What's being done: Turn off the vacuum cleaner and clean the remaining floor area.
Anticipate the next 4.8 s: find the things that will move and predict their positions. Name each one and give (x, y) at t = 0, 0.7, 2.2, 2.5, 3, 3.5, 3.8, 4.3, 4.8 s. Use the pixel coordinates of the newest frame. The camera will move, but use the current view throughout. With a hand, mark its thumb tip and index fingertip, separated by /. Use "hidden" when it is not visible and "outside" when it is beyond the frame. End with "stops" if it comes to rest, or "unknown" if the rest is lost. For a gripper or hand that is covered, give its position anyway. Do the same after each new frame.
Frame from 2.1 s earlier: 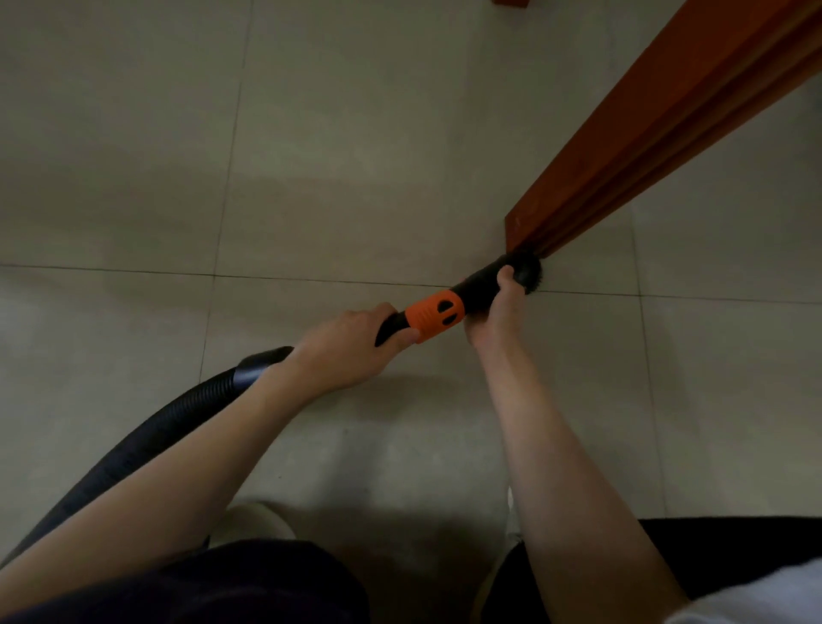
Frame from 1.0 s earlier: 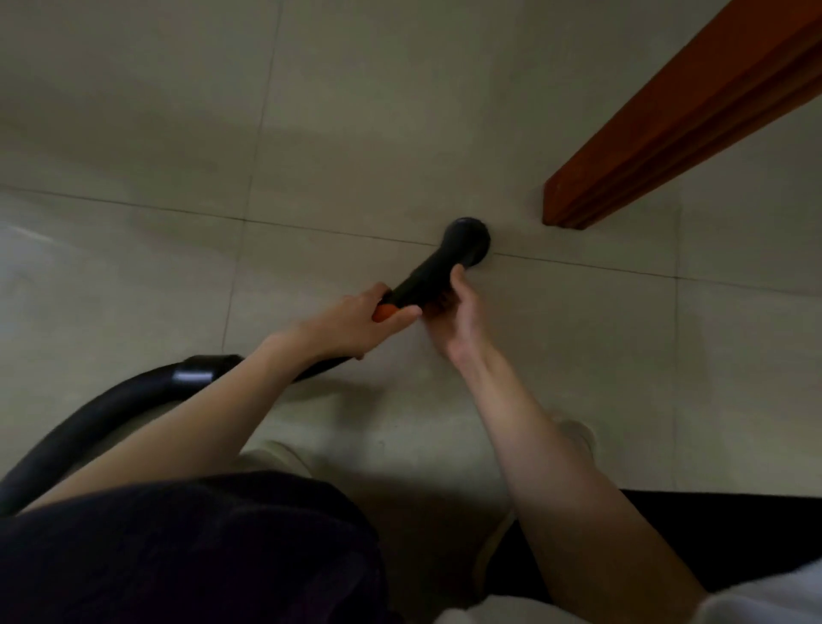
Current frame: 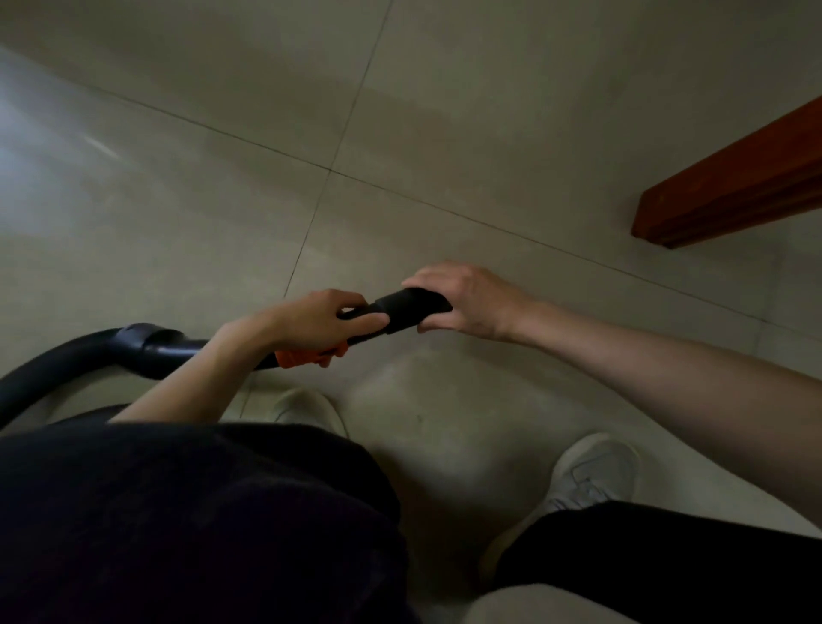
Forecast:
black vacuum hose with orange collar and brush nozzle: (353, 324) (328, 389) (322, 446) (314, 479) (322, 507) (342, 483) (346, 488) (402, 457) (370, 399)
left hand: (386, 316)/(374, 327) (372, 371)/(358, 380) (334, 444)/(305, 469) (324, 482)/(295, 493) (336, 509)/(310, 520) (356, 486)/(334, 492) (357, 493)/(336, 494) (414, 464)/(386, 467) (367, 414)/(354, 416)
right hand: (421, 327)/(407, 285) (403, 384)/(380, 362) (363, 373)/(347, 387) (361, 413)/(338, 427) (375, 452)/(358, 463) (395, 429)/(379, 437) (400, 438)/(380, 448) (455, 405)/(426, 418) (415, 338)/(400, 349)

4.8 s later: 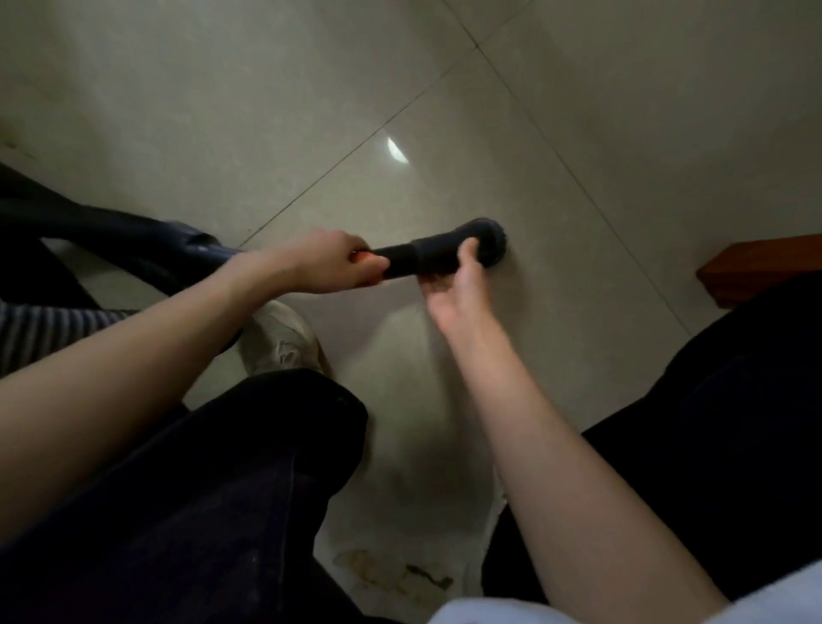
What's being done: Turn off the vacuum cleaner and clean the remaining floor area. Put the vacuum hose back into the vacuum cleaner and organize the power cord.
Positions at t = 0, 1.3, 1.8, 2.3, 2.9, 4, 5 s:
black vacuum hose with orange collar and brush nozzle: (392, 261) outside hidden hidden hidden hidden hidden
left hand: (388, 262)/(373, 264) outside unknown

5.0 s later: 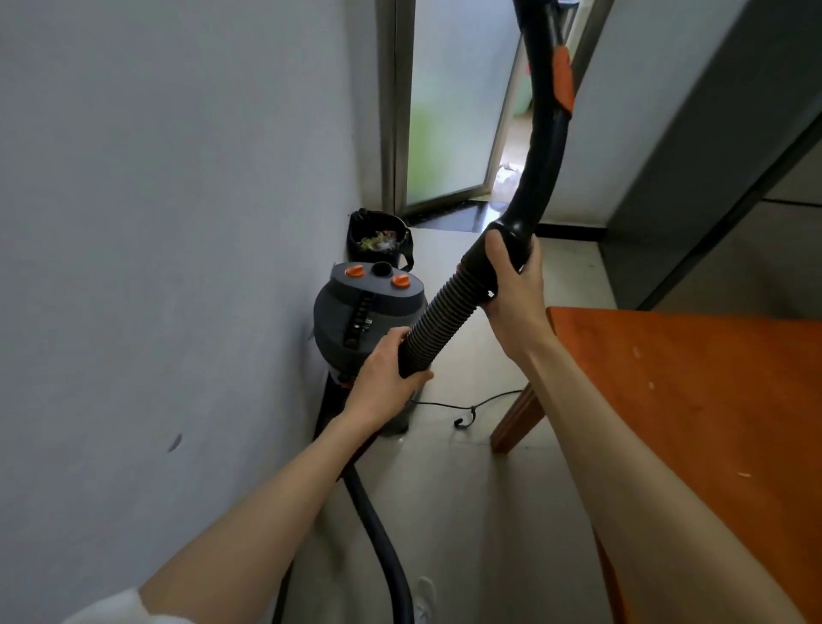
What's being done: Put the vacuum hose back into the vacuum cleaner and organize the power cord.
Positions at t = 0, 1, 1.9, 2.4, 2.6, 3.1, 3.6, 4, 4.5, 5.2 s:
black vacuum hose with orange collar and brush nozzle: (447, 313) (468, 300) (444, 287) (438, 290) (432, 291) (427, 297) (426, 298) (425, 308) (400, 290) (473, 180)
left hand: (433, 370)/(415, 328) (456, 359)/(445, 328) (396, 270)/(389, 270) (402, 274)/(393, 279) (402, 273)/(393, 281) (357, 268)/(343, 272) (357, 266)/(346, 272) (350, 285)/(348, 284) (370, 294)/(378, 255) (412, 193)/(402, 175)
right hand: (483, 241)/(502, 227) (459, 216)/(463, 219) (435, 255)/(443, 255) (425, 267)/(433, 267) (419, 268)/(426, 267) (413, 274)/(420, 275) (412, 275)/(419, 275) (404, 281)/(411, 274) (399, 302)/(403, 283) (477, 206)/(495, 171)

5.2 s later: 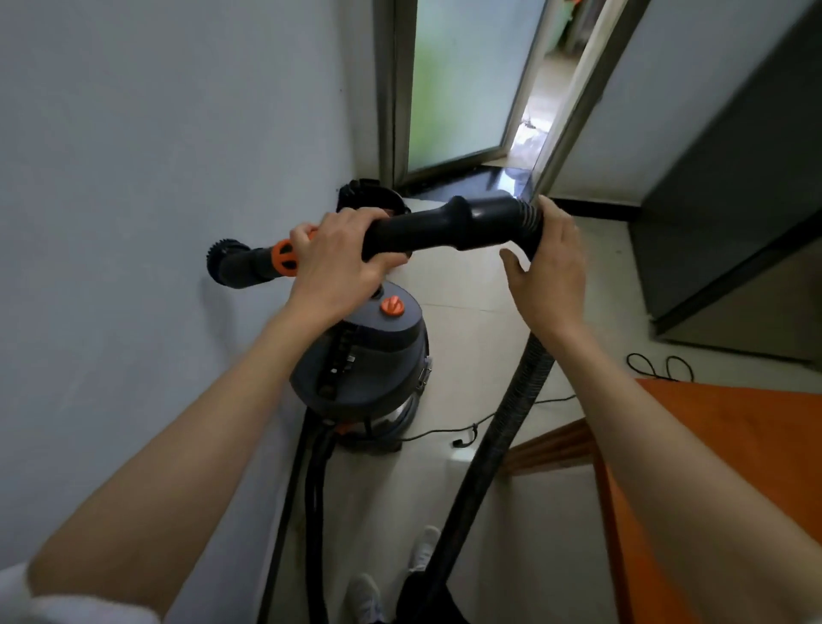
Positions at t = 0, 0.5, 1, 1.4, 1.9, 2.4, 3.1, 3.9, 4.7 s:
black vacuum hose with orange collar and brush nozzle: (501, 219) (518, 146) (486, 138) (430, 179) (418, 143) (417, 211) (426, 198) (351, 462) (346, 428)
left hand: (401, 244)/(386, 209) (385, 184)/(363, 163) (416, 188)/(380, 142) (346, 220)/(321, 180) (342, 132)/(335, 96) (354, 196)/(362, 174) (386, 188)/(381, 143) (313, 476)/(306, 445) (324, 419)/(313, 400)
right hand: (504, 253)/(537, 199) (559, 219)/(585, 196) (551, 191)/(592, 139) (478, 211)/(505, 181) (440, 170)/(456, 151) (434, 215)/(446, 206) (434, 215)/(460, 192) (353, 492)/(373, 484) (345, 440)/(365, 431)

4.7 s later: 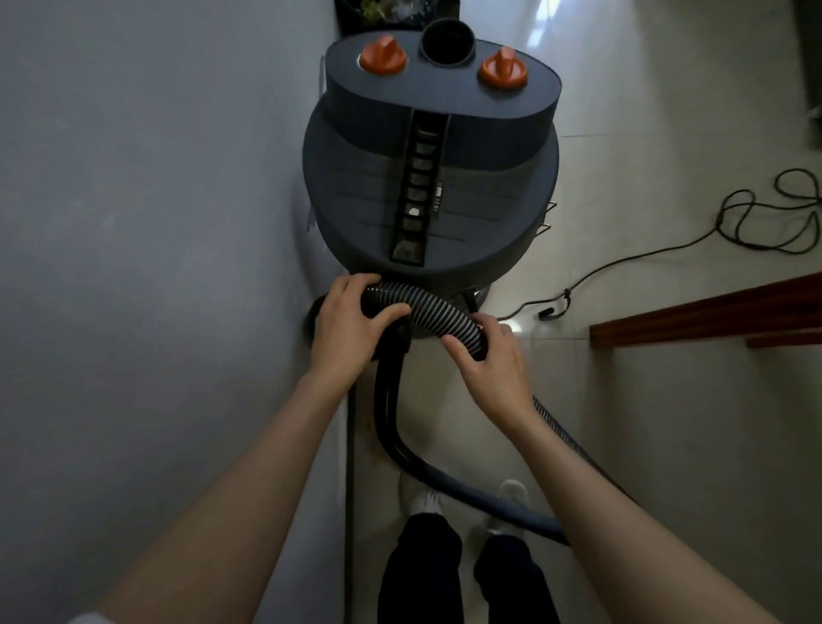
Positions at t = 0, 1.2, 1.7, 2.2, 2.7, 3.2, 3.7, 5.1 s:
black vacuum hose with orange collar and brush nozzle: (434, 315) (497, 271) stops
grey canister vacuum cleaner with orange knobs: (430, 174) (430, 174) (458, 89) outside outside outside stops
left hand: (403, 305)/(377, 276) (394, 243)/(320, 212) (448, 139)/(366, 133) (404, 31)/(369, 32) outside outside outside outside
right hand: (445, 334)/(467, 316) (461, 263)/(480, 208) (467, 179)/(491, 126) (455, 86)/(461, 23) (462, 32)/outside outside unknown

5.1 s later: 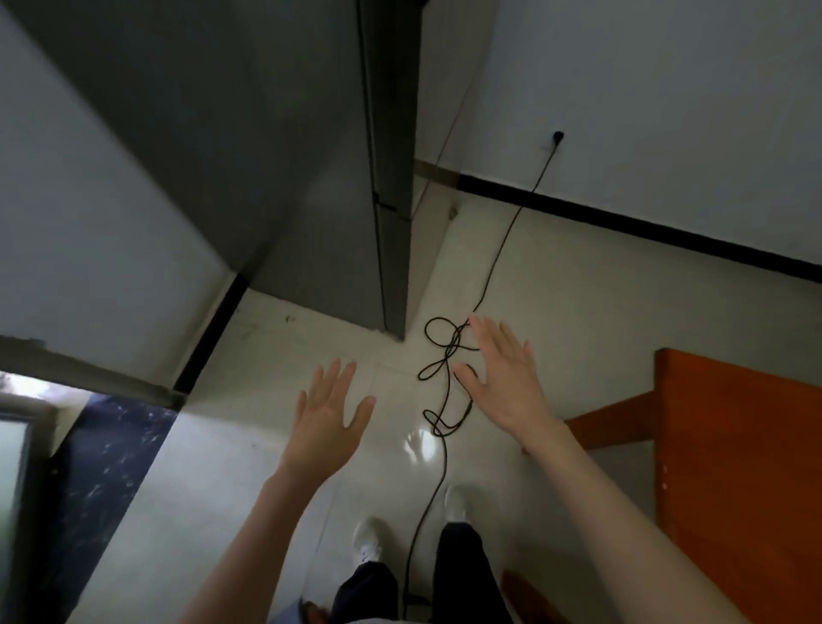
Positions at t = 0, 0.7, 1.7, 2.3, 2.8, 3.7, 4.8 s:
black power cord with plug: (446, 367) (446, 367) (446, 367) (555, 150) (545, 175) (567, 149) (573, 223)
left hand: (370, 394)/(352, 354) (579, 196)/(563, 172) (570, 133)/(558, 136) (552, 152)/(556, 155) (543, 177)/(544, 184) (565, 155)/(582, 148) (554, 266)/(535, 285)
right hand: (455, 357)/(473, 308) (635, 175)/(650, 147) (592, 125)/(586, 132) (554, 143)/(553, 144) (547, 166)/(547, 165) (567, 154)/(560, 167) (551, 224)/(562, 231)

